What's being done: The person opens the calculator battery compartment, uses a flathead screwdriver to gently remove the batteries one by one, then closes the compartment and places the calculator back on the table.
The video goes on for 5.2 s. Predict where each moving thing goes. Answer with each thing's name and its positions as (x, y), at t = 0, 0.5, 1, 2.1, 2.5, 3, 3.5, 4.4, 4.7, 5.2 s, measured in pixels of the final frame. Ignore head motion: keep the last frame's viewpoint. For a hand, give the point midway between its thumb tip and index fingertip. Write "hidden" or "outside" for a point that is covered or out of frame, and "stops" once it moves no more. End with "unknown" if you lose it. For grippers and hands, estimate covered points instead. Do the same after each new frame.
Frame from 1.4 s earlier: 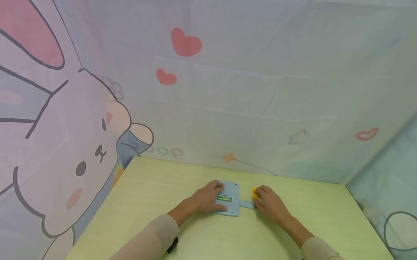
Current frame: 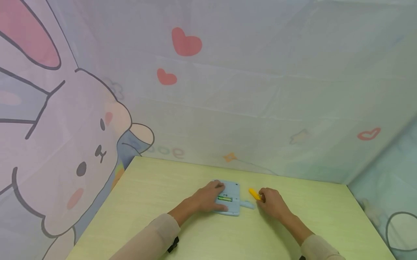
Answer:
yellow-handled screwdriver: (257, 197) (257, 197) (259, 191) (253, 191) (250, 189) (247, 188) (246, 187) (243, 184) stops
right hand: (254, 194) (255, 194) (254, 189) (249, 189) (245, 188) (242, 186) (241, 185) (237, 183) stops

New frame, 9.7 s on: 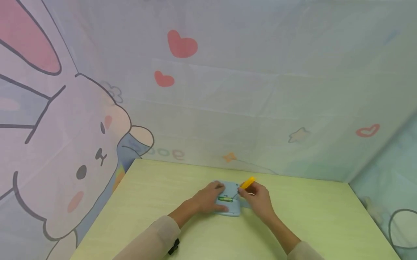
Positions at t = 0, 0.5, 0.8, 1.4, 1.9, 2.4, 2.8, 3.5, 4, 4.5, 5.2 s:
yellow-handled screwdriver: (245, 186) (242, 186) (246, 185) (244, 186) (243, 186) (241, 186) (241, 186) (243, 185) (246, 183) (250, 182) (254, 183)
right hand: (236, 185) (233, 185) (236, 184) (235, 185) (234, 186) (233, 185) (234, 185) (236, 184) (240, 183) (244, 182) (248, 182)

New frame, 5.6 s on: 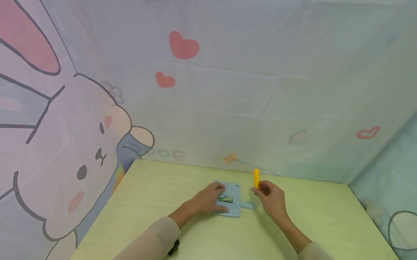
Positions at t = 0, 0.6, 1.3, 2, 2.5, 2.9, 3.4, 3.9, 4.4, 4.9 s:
yellow-handled screwdriver: (256, 183) (260, 186) (261, 189) (261, 193) (261, 195) (260, 198) stops
right hand: (250, 184) (253, 184) (255, 187) (256, 191) (256, 193) (256, 196) stops

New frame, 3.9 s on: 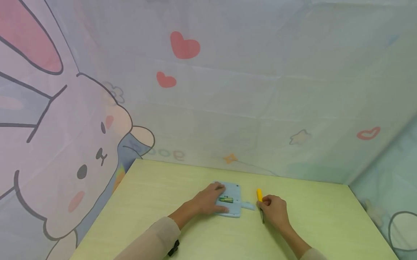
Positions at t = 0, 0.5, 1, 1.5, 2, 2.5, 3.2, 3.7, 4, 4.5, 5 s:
right hand: (256, 198) (255, 198) (255, 197) (257, 195) (251, 193) (245, 192) (239, 191) (233, 191) (229, 193) stops

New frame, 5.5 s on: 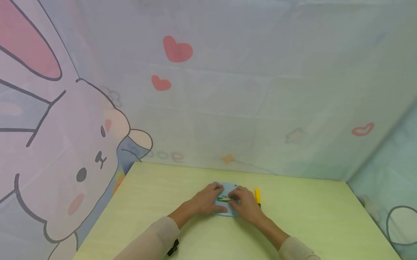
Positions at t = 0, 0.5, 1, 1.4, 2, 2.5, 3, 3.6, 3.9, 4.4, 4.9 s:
green battery: (224, 199) (224, 200) (224, 200) (224, 201) (225, 201) (225, 201) (225, 201) (226, 199) (231, 196) (235, 197) (238, 196)
right hand: (226, 195) (226, 196) (226, 196) (226, 196) (227, 196) (228, 196) (227, 195) (227, 192) (230, 188) (233, 189) (236, 187)

